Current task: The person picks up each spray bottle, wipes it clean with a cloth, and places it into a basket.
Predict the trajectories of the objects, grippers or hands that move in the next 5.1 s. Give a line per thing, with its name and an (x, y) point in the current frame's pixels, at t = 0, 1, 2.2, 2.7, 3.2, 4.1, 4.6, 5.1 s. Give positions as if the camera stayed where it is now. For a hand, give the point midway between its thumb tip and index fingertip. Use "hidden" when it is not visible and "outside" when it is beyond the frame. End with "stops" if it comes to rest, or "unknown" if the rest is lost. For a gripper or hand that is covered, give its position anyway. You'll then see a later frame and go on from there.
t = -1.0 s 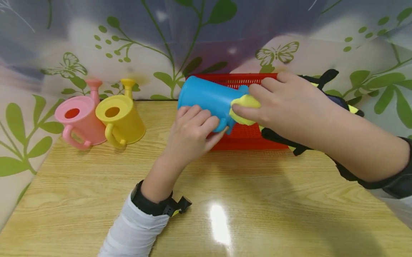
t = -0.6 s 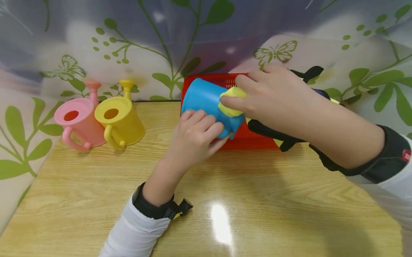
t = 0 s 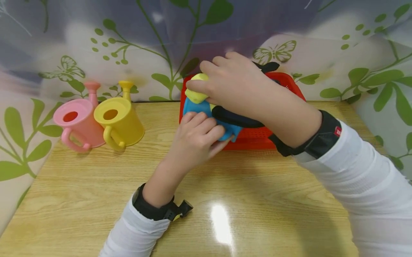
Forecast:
blue watering can: (207, 113) (205, 109) (212, 112) (215, 119) (211, 112) (213, 106) (214, 107) (217, 111)
yellow and black cloth: (203, 96) (220, 102) (224, 98) (199, 88) (206, 91) (261, 108) (246, 101) (226, 92)
right hand: (198, 94) (222, 103) (224, 100) (197, 89) (205, 93) (253, 114) (238, 106) (221, 92)

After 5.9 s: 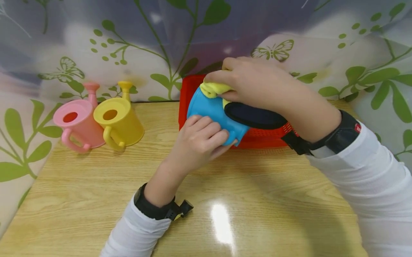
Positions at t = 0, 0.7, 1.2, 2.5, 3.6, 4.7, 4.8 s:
yellow and black cloth: (220, 91) (255, 102) (267, 105) (221, 85) (248, 97) (276, 106) (274, 104)
right hand: (216, 90) (246, 105) (258, 109) (215, 86) (237, 99) (261, 108) (257, 106)

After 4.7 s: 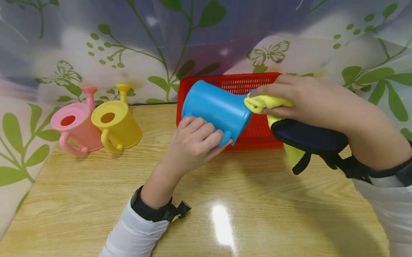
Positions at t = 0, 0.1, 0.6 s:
yellow and black cloth: (272, 106) (270, 104) (249, 93)
right hand: (257, 109) (253, 107) (234, 97)

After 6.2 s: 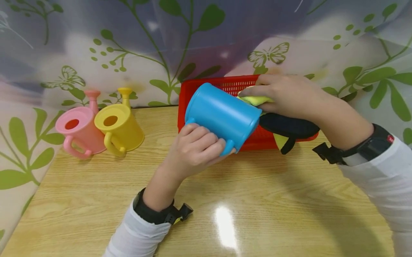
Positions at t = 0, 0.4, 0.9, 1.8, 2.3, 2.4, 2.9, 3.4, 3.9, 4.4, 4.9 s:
blue watering can: (223, 116) (222, 117) (219, 114) (215, 95) (228, 98) (238, 100) (269, 104) (271, 107) (274, 110) (271, 112) (271, 112)
yellow and black cloth: (264, 104) (263, 103) (263, 103) (315, 128) (316, 131) (317, 131) (324, 131) stops
left hand: (226, 147) (226, 147) (224, 145) (208, 111) (209, 97) (219, 98) (260, 106) (277, 118) (281, 129) (280, 132) (277, 133)
right hand: (248, 104) (247, 105) (254, 105) (304, 105) (306, 109) (307, 108) (313, 107) stops

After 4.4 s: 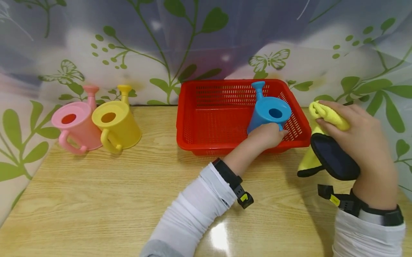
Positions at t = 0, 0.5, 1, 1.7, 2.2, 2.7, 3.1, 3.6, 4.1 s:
yellow and black cloth: (323, 137) (322, 137) (319, 138) (317, 139) (317, 139) (316, 139) (315, 140) (313, 140) (309, 140)
left hand: (278, 137) (275, 138) (228, 120) (111, 143) (108, 139) (119, 144) (117, 137) (110, 128) (103, 118)
right hand: (315, 115) (313, 115) (309, 116) (307, 116) (307, 116) (306, 116) (305, 117) (303, 118) (298, 118)

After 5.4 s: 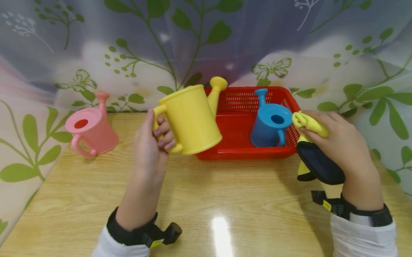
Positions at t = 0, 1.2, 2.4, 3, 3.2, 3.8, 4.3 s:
yellow watering can: (191, 120) (236, 122) (236, 121) (236, 133) (237, 132) (232, 130) (227, 119)
yellow and black cloth: (310, 145) (265, 141) (250, 147) (249, 122) (249, 115) (246, 115) (251, 141)
left hand: (157, 116) (209, 114) (213, 120) (216, 121) (216, 121) (209, 118) (201, 115)
right hand: (299, 124) (256, 133) (244, 140) (242, 118) (243, 110) (239, 110) (243, 139)

